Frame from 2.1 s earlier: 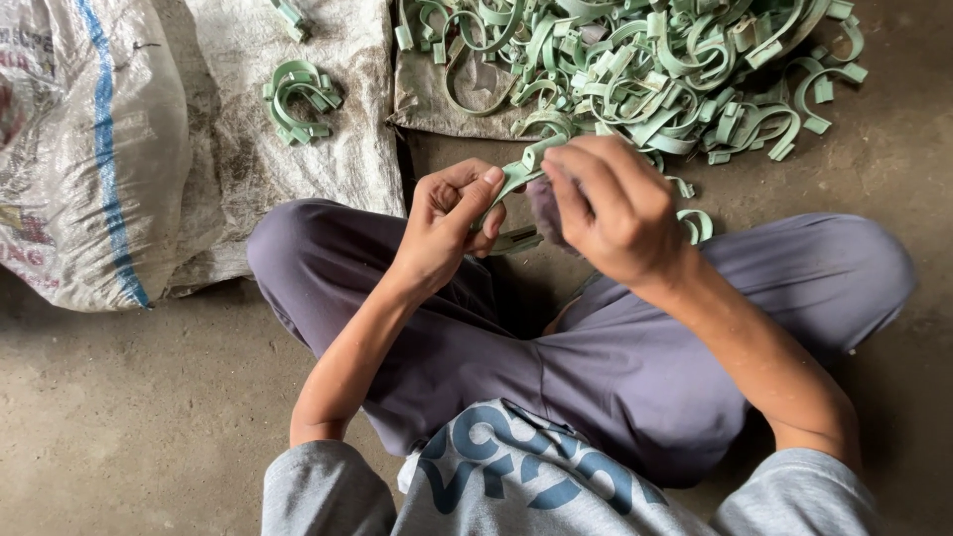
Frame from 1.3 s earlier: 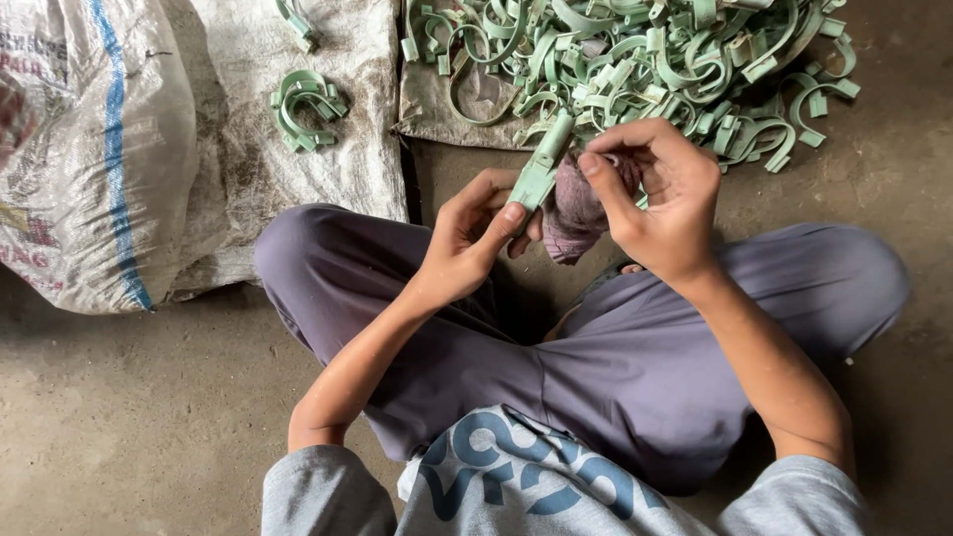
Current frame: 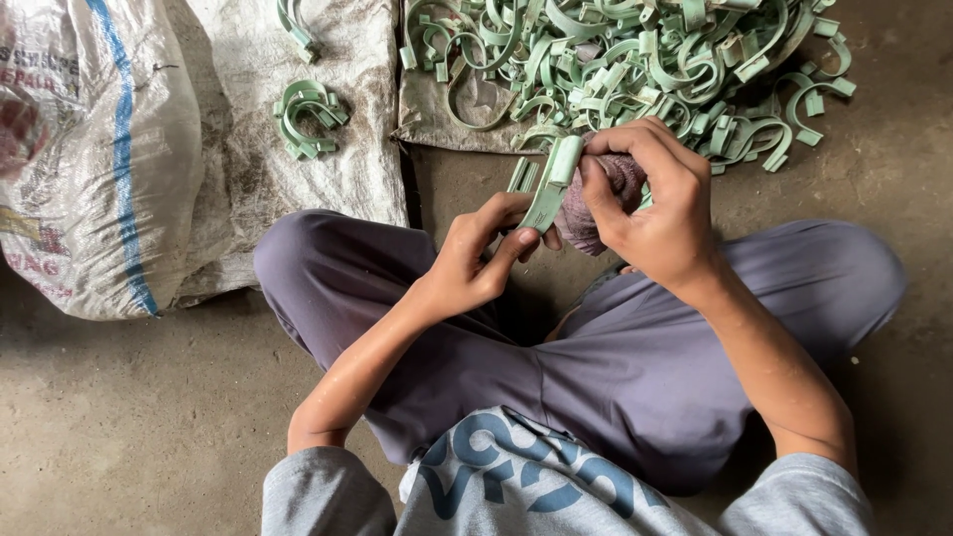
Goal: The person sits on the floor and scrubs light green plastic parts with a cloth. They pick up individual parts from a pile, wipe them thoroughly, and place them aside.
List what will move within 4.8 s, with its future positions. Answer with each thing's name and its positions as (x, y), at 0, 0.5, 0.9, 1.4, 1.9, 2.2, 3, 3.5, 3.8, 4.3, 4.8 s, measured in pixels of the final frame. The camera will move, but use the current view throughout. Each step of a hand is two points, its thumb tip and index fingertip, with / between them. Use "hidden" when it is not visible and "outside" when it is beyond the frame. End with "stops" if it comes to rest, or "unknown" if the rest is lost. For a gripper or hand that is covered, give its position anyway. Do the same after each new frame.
light green curved plastic clamp: (548, 201) (545, 204) (527, 184) (532, 190) (535, 199) (530, 189) (527, 204) (522, 185) (525, 179) (541, 183) (523, 182)
purple cloth: (590, 205) (588, 207) (572, 219) (592, 214) (578, 221) (566, 223) (554, 239) (575, 190) (571, 199) (553, 215) (545, 217)
left hand: (532, 231)/(546, 210) (535, 234)/(549, 213) (511, 205)/(535, 189) (511, 209)/(540, 195) (518, 218)/(540, 208) (520, 212)/(539, 195) (527, 229)/(526, 216) (509, 211)/(522, 205) (521, 207)/(524, 192) (524, 215)/(532, 196) (509, 207)/(521, 194)
right hand: (588, 155)/(590, 153) (586, 149)/(583, 156) (566, 169)/(565, 170) (590, 143)/(593, 147) (576, 155)/(580, 160) (561, 171)/(561, 174) (557, 180)/(574, 188) (590, 161)/(604, 157) (584, 167)/(590, 157) (552, 162)/(558, 157) (562, 180)/(565, 170)

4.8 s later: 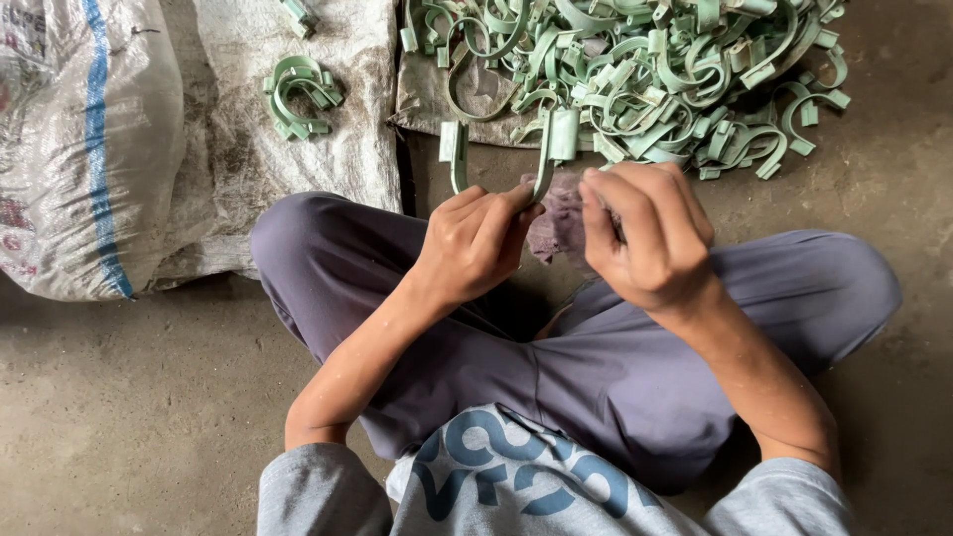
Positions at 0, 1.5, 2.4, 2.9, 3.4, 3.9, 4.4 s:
light green curved plastic clamp: (539, 182) (587, 137) (568, 133) (560, 137) (564, 131) (561, 142) (566, 142)
purple cloth: (564, 220) (636, 182) (575, 247) (571, 246) (584, 254) (586, 217) (580, 248)
left hand: (523, 206)/(535, 193) (514, 205)/(540, 157) (555, 224)/(542, 222) (534, 239)/(542, 219) (535, 240)/(540, 213) (530, 233)/(533, 224) (534, 233)/(539, 228)
right hand: (585, 184)/(588, 173) (663, 120)/(704, 92) (572, 210)/(565, 183) (560, 201)/(558, 189) (573, 223)/(562, 200) (566, 219)/(543, 199) (570, 191)/(562, 170)

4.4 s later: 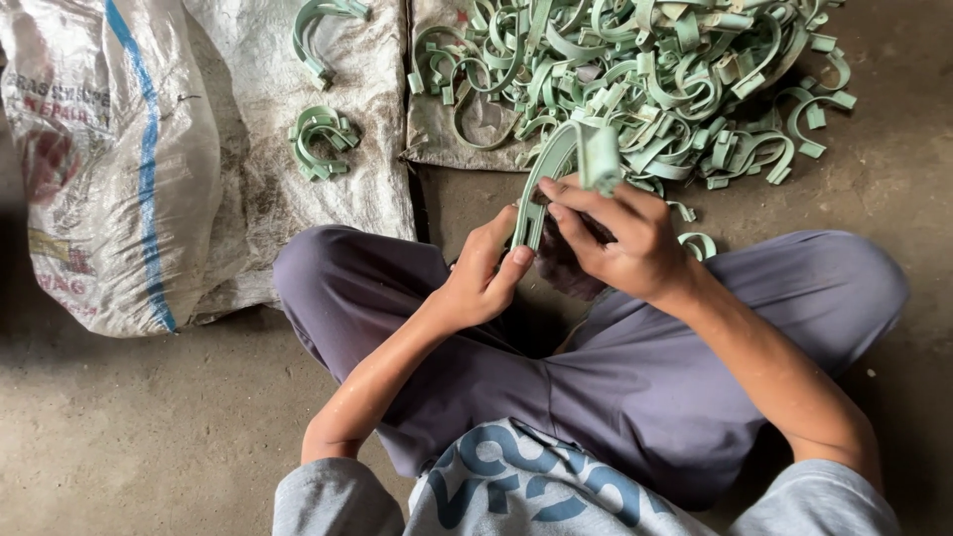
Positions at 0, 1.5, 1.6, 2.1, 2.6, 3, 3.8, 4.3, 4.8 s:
light green curved plastic clamp: (548, 161) (547, 169) (541, 164) (539, 157) (538, 160) (547, 149) (548, 168) (539, 201) (536, 191)
purple cloth: (566, 256) hidden (660, 109) (571, 220) (574, 236) (598, 181) (572, 205) (565, 235) (582, 234)
left hand: (525, 246)/(533, 241) (527, 233)/(527, 245) (523, 228)/(524, 242) (528, 221)/(525, 245) (532, 229)/(528, 247) (528, 224)/(527, 245) (547, 239)/(527, 257) (530, 234)/(538, 235) (529, 238)/(531, 234)
right hand: (553, 204)/(544, 186) (568, 143)/(564, 138) (569, 147)/(559, 139) (566, 137)/(565, 136) (566, 154)/(555, 143) (555, 186)/(541, 179) (596, 153)/(570, 147) (558, 188)/(536, 176) (583, 174)/(545, 163)

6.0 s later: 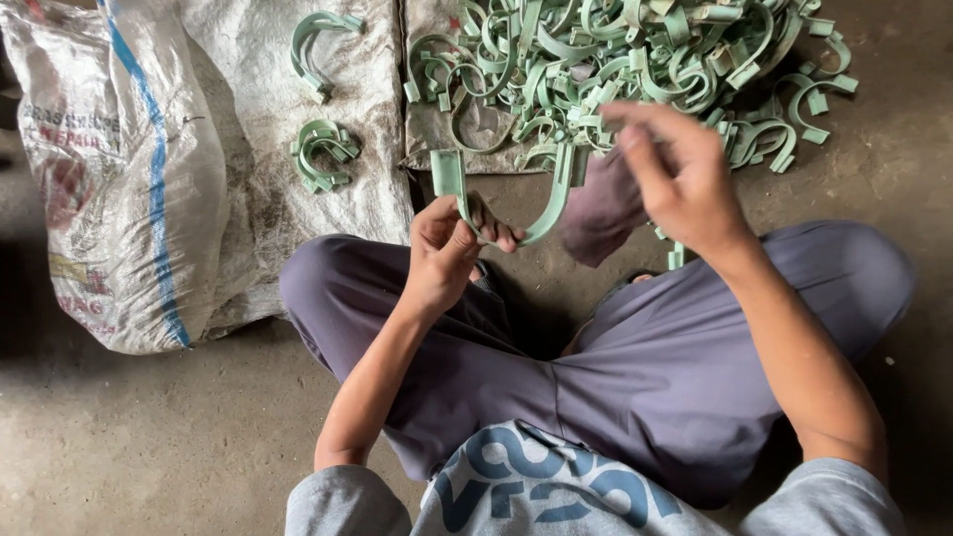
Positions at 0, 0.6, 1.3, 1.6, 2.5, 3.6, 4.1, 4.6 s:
light green curved plastic clamp: (536, 229) (547, 216) (525, 201) (537, 208) (527, 211) stops
purple cloth: (602, 208) (572, 251) (600, 213) (578, 219) (559, 234) (560, 241) (555, 244) (561, 256)
left hand: (468, 229)/(484, 237) (546, 234)/(522, 180) (515, 225)/(512, 240) (530, 231)/(528, 230) (520, 235)/(529, 235) (518, 234)/(528, 232) (504, 233)/(520, 229) (504, 229)/(523, 227)
right hand: (621, 135)/(600, 118) (574, 171)/(585, 210) (568, 176)/(571, 149) (561, 174)/(555, 170) (552, 183)/(550, 172) (557, 182)/(551, 178) (555, 187)/(548, 172) (555, 192)/(541, 193)

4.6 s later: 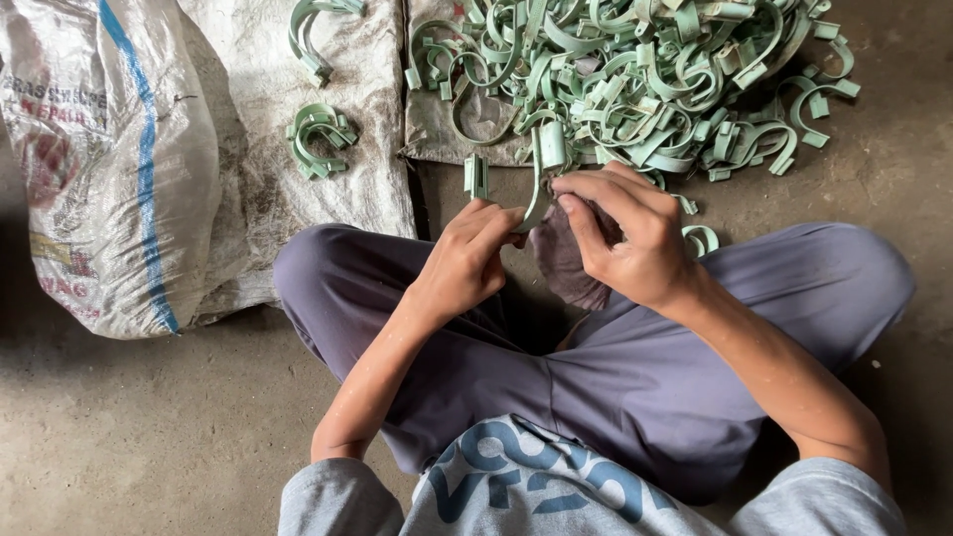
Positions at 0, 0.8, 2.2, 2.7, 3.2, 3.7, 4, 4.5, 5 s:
light green curved plastic clamp: (536, 205) (527, 188) (543, 211) (544, 206) (548, 209) (498, 179) (523, 192) stops
purple cloth: (569, 253) (571, 296) (592, 223) (581, 221) (588, 223) (590, 221) (588, 201) (573, 241) (574, 232)
left hand: (509, 223)/(529, 221) (505, 215)/(517, 207) (524, 236)/(534, 241) (523, 233)/(532, 238) (523, 236)/(537, 238) (490, 213)/(512, 209) (508, 225)/(527, 220) (513, 223)/(531, 224) (516, 226)/(533, 225)
right hand: (566, 187)/(551, 187) (534, 219)/(523, 214) (588, 169)/(589, 168) (586, 174)/(582, 172) (594, 152)/(593, 159) (611, 145)/(609, 142) (601, 151)/(605, 139) (560, 188)/(560, 184) (564, 184)/(564, 184)

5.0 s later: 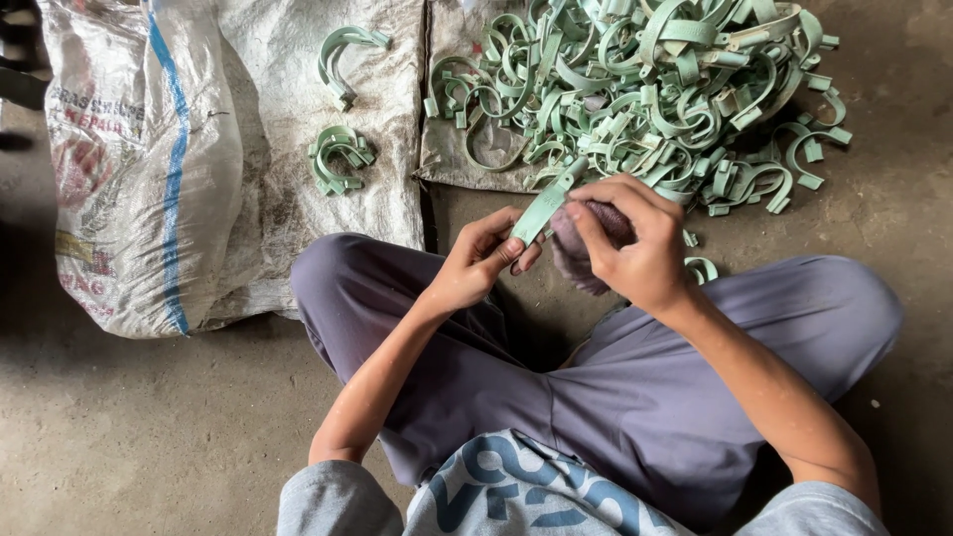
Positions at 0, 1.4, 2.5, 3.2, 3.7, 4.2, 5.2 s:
light green curved plastic clamp: (539, 211) (538, 201) (546, 204) (547, 199) (526, 201) (541, 234) (541, 219)
purple cloth: (581, 244) (570, 251) (589, 221) (579, 202) (586, 243) (585, 266) (606, 275)
left hand: (526, 239)/(543, 239) (525, 233)/(535, 228) (536, 235)/(540, 216) (530, 232)/(539, 218) (516, 227)/(527, 194) (522, 260)/(548, 208) (486, 201)/(518, 171)
right hand: (573, 200)/(573, 200) (569, 205)/(579, 200) (552, 206)/(555, 203) (544, 222)/(542, 224) (577, 194)/(583, 151) (560, 205)/(561, 202) (544, 301)/(567, 262)

